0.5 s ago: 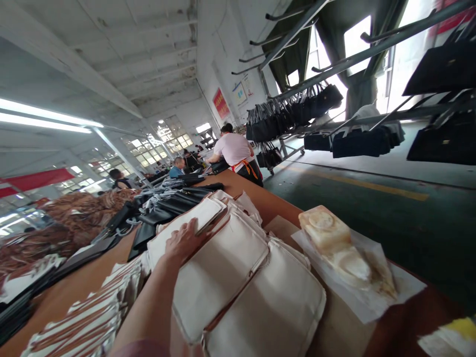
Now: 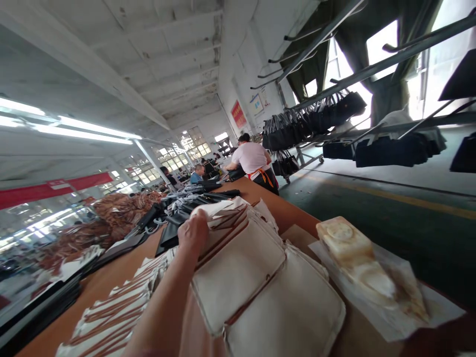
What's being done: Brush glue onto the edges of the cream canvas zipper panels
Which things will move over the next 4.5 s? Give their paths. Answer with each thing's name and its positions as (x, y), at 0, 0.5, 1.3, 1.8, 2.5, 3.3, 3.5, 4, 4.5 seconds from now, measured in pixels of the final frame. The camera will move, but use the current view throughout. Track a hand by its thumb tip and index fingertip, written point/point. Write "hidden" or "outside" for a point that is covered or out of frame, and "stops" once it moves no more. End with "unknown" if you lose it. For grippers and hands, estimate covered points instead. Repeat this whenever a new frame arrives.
yellow-handled glue brush: hidden hidden outside outside (466, 346) hidden hidden outside (462, 312)
cream canvas zipper panel: (212, 213) outside outside outside outside hidden hidden outside outside
left hand: (205, 222)/(204, 220) outside (306, 317)/(300, 304) outside outside unknown

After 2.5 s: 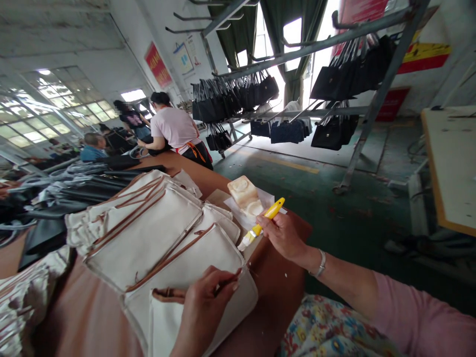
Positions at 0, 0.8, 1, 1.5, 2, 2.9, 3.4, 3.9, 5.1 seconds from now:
yellow-handled glue brush: (261, 224) (301, 217) (333, 199) (281, 238) (266, 211) (271, 216) (238, 241) (255, 230) (253, 275)
cream canvas zipper panel: (202, 317) (224, 339) outside (199, 327) (208, 325) (210, 317) (214, 338) (203, 347) hidden
left hand: (236, 282)/(236, 282) (209, 291)/(211, 315) (63, 322)/(144, 352) (191, 287)/(192, 288) (203, 280)/(202, 295) (212, 272)/(210, 271) (221, 288)/(224, 282) (233, 300)/(234, 295) outside
right hand: (256, 220)/(258, 229) (303, 204)/(298, 215) (335, 182)/(331, 194) (279, 227)/(279, 235) (261, 209)/(260, 213) (269, 222)/(265, 222) (235, 238)/(239, 242) (247, 228)/(251, 236) (247, 267)/(251, 267)

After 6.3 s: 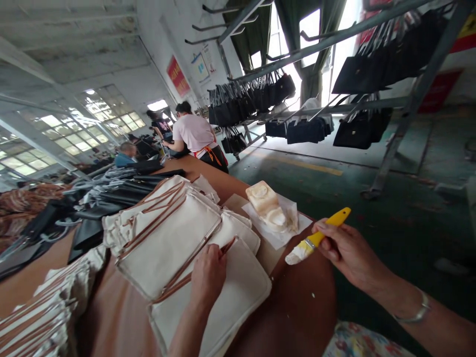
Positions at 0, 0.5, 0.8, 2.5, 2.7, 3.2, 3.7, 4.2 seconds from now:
yellow-handled glue brush: (318, 236) (289, 227) (271, 232) (280, 206) (285, 207) (291, 222) (303, 217) (282, 234)
cream canvas zipper panel: (212, 297) (218, 298) (230, 322) hidden (224, 314) (221, 321) (217, 322) (223, 326)
left hand: (224, 257)/(222, 260) (240, 252)/(240, 252) (251, 274)/(257, 271) unknown
right hand: (319, 226)/(316, 230) (289, 221)/(289, 227) (266, 227)/(271, 235) (275, 213)/(278, 216) (281, 214)/(279, 215) (289, 225)/(284, 224) (299, 221)/(296, 221) (279, 226)/(285, 237)

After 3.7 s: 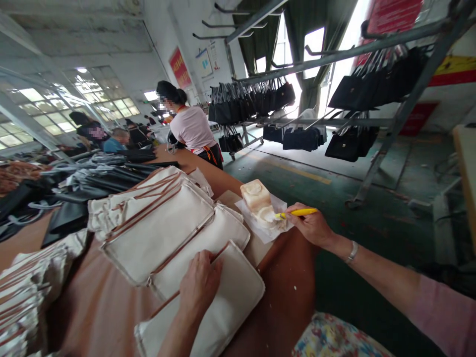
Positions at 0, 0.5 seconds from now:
yellow-handled glue brush: (293, 213) (273, 227)
left hand: (218, 260)/(214, 261) (233, 259)/(232, 262)
right hand: (289, 216)/(287, 216) (271, 219)/(275, 229)

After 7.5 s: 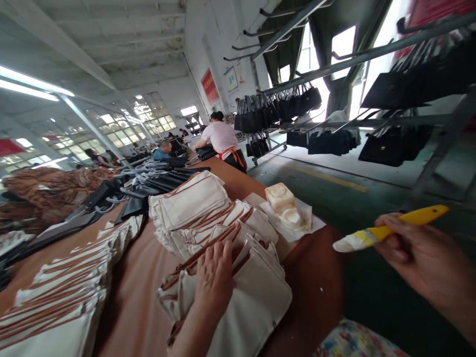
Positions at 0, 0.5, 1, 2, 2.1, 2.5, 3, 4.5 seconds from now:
yellow-handled glue brush: (390, 230) (365, 238) (311, 243) (322, 241) (314, 242) (373, 196) (346, 235) (310, 246)
stack of cream canvas zipper panels: (227, 293) (231, 284) (226, 271) stops
cream canvas zipper panel: (245, 312) (255, 307) (269, 312) (275, 319) (277, 315) (342, 302) (254, 307) (283, 320)
left hand: (228, 277)/(232, 247) (259, 269)/(255, 260) (282, 276)/(280, 271) (298, 296)/(291, 301) (298, 295)/(291, 300) (285, 242)/(286, 264) (249, 266)/(243, 273) (288, 296)/(290, 292)
right hand: (381, 220)/(383, 227) (365, 228)/(361, 233) (304, 237)/(304, 243) (310, 233)/(315, 244) (310, 234)/(314, 246) (379, 186)/(381, 195) (346, 223)/(347, 232) (304, 237)/(308, 249)

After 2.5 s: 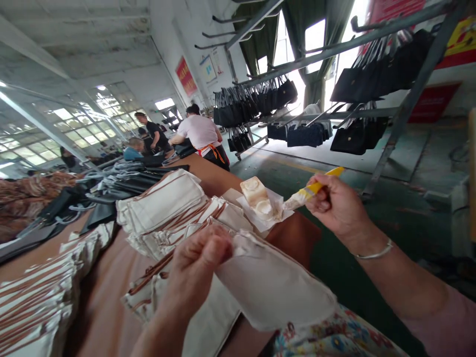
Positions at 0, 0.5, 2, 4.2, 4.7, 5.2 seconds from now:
yellow-handled glue brush: (312, 188) (298, 224) (267, 238) (322, 211) (300, 214) (281, 217)
cream canvas zipper panel: (271, 286) (218, 301) (243, 308) (257, 298) (119, 333) outside
left hand: (219, 241)/(229, 260) (214, 264)/(209, 271) (250, 285)/(252, 282) (209, 317)/(219, 310) unknown
right hand: (316, 179)/(318, 187) (298, 214)/(300, 220) (261, 230)/(266, 241) (323, 201)/(325, 209) unknown

